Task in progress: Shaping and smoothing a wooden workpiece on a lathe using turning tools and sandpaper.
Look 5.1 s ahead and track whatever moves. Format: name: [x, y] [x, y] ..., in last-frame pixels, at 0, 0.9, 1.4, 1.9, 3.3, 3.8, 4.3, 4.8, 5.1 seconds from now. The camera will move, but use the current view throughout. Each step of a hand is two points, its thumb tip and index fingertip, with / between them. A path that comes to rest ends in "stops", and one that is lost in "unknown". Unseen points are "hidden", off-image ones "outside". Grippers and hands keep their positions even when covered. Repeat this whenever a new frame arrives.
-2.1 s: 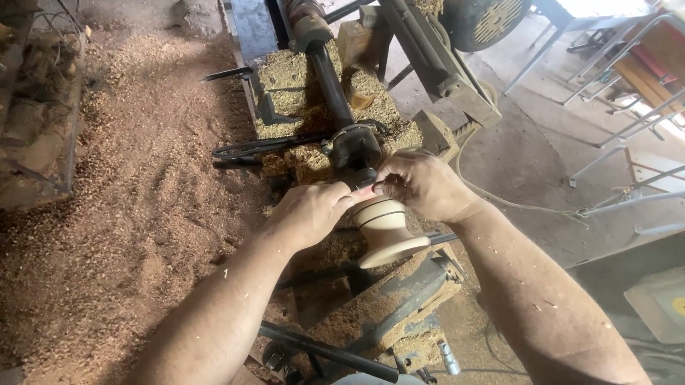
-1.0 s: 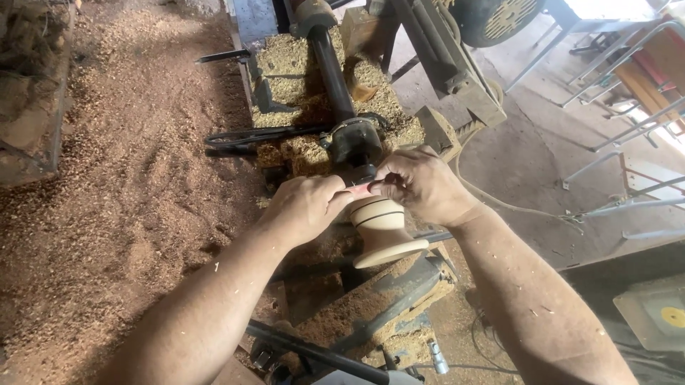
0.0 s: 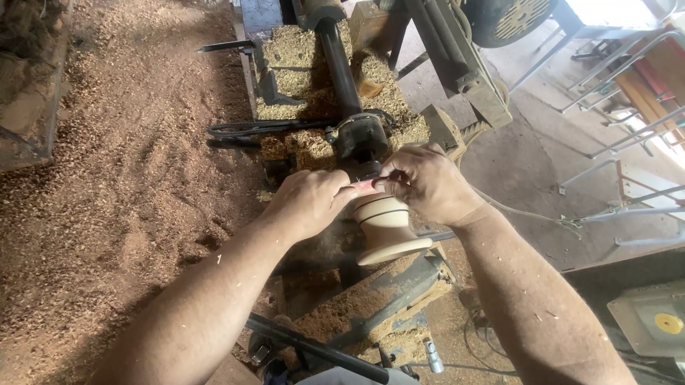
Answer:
red sandpaper strip: [363, 187] [385, 184] [382, 180] [385, 179] [386, 180] [389, 172] [382, 188] stops
left hand: [352, 189]/[345, 192] [344, 196]/[381, 183] [343, 195]/[377, 180] [343, 194]/[374, 181] [345, 200]/[381, 182] [364, 189]/[372, 178] [372, 197]/[358, 194] [368, 195]/[354, 193] [367, 194]/[353, 194]
right hand: [383, 184]/[379, 174] [408, 191]/[393, 182] [422, 196]/[397, 179] [426, 194]/[387, 175] [429, 204]/[395, 187] [427, 180]/[422, 149] [398, 188]/[403, 177] [394, 187]/[398, 175] [390, 188]/[396, 176]

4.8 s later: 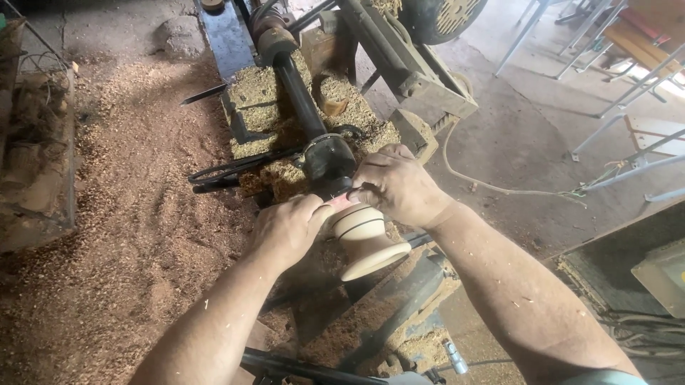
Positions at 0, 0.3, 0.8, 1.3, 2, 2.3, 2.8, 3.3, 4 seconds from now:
red sandpaper strip: [339, 202] [339, 203] [334, 203] [340, 198] [337, 178] [339, 193] stops
left hand: [330, 212]/[318, 212] [328, 211]/[317, 213] [325, 213]/[314, 213] [322, 200]/[331, 184] [310, 191]/[316, 179] [320, 203]/[336, 190] [315, 201]/[333, 193] [311, 206]/[328, 199] [314, 207]/[335, 193]
right hand: [350, 200]/[352, 187] [346, 201]/[350, 189] [344, 201]/[350, 189] [351, 195]/[353, 175] [373, 145]/[364, 135] [371, 186]/[339, 189] [368, 195]/[340, 192] [370, 197]/[339, 189] [363, 194]/[342, 190]

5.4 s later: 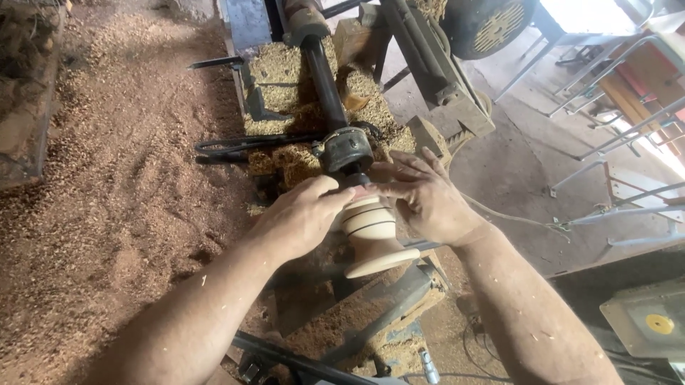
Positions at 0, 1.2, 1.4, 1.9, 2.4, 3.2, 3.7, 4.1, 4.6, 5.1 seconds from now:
red sandpaper strip: [360, 192] [365, 196] [366, 197] [365, 193] [363, 188] [368, 200] [364, 198] [355, 191] [379, 194] [395, 200]
left hand: [330, 208]/[358, 194] [335, 207]/[360, 195] [334, 206]/[361, 196] [336, 201]/[363, 190] [346, 206]/[364, 182] [353, 217]/[369, 195] [350, 214]/[365, 193] [350, 204]/[345, 193] [373, 200]/[368, 197] [384, 205]/[399, 193]
right hand: [389, 203]/[366, 190] [374, 199]/[372, 188] [372, 196]/[374, 187] [373, 195]/[372, 186] [482, 279]/[475, 271] outside/[451, 381] outside outside outside outside

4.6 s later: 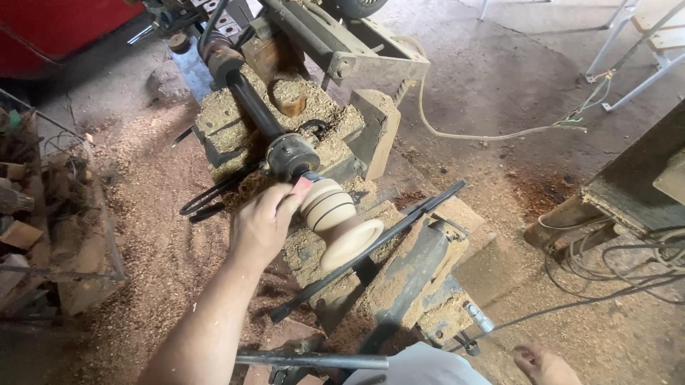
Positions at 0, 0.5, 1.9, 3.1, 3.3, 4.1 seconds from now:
red sandpaper strip: [301, 188] [317, 186] [311, 191] [272, 198] [288, 193] [298, 201]
left hand: [295, 196]/[293, 195] [310, 196]/[317, 179] [301, 206]/[307, 180] [277, 215]/[276, 187] [272, 214]/[287, 193] [280, 222]/[296, 207]
right hand: [515, 358]/[516, 351] [521, 374]/[522, 366] [518, 374]/[516, 364] [280, 187]/[275, 185] [293, 196]/[289, 192] [309, 201]/[303, 198]

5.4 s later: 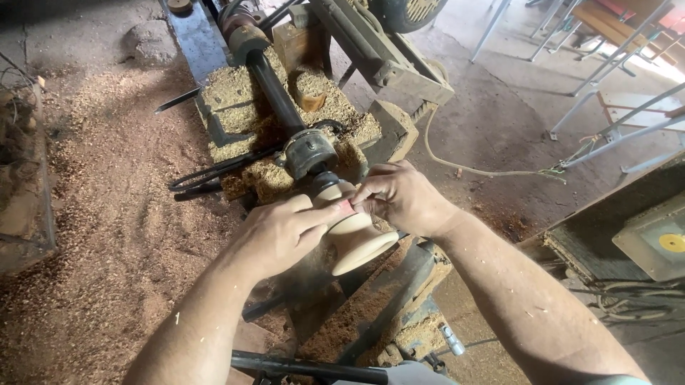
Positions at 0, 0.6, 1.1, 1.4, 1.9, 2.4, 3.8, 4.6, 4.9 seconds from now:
red sandpaper strip: [345, 207] [348, 208] [338, 191] [334, 191] [332, 191] [331, 191] [329, 181] [340, 200] [347, 206]
left hand: [319, 227]/[339, 214] [323, 228]/[347, 209] [315, 212]/[339, 188] [302, 206]/[330, 191] [300, 204]/[330, 190] [298, 205]/[328, 190] [300, 196]/[328, 179] [319, 217]/[333, 201] [325, 224]/[344, 207]
right hand: [358, 213]/[353, 206] [363, 211]/[355, 206] [342, 188]/[341, 178] [345, 194]/[345, 184] [340, 192]/[342, 184] [338, 192]/[341, 184] [337, 180]/[339, 173] [346, 200]/[347, 194] [353, 205]/[355, 199]

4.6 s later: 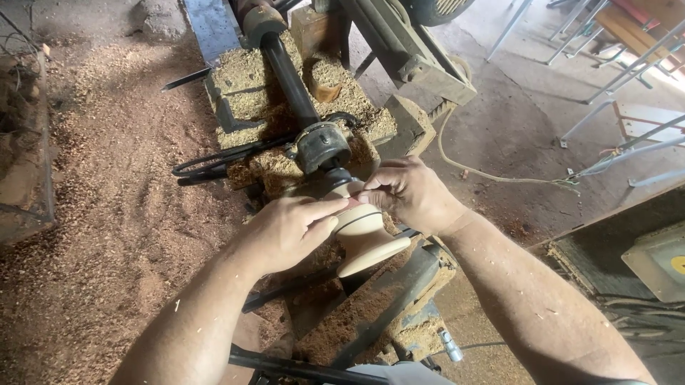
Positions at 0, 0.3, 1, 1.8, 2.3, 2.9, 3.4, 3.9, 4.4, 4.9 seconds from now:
red sandpaper strip: [353, 201] [361, 209] [359, 203] [361, 214] [354, 208] [356, 201] [360, 210] [341, 212] [323, 233] [376, 198]
left hand: [331, 218]/[346, 202] [336, 227]/[358, 209] [329, 222]/[355, 207] [331, 229]/[357, 223] [325, 222]/[346, 217] [331, 223]/[349, 209] [339, 228]/[359, 210] [342, 212]/[350, 175] [311, 196]/[324, 167] [315, 207]/[336, 186]
right hand: [360, 202]/[361, 195] [367, 208]/[370, 202] [363, 206]/[372, 197] [367, 220]/[381, 213] [368, 203]/[369, 202] [374, 195]/[376, 196] [373, 206]/[379, 211] [355, 218]/[355, 176] [396, 184]/[366, 166] [436, 212]/[435, 228]

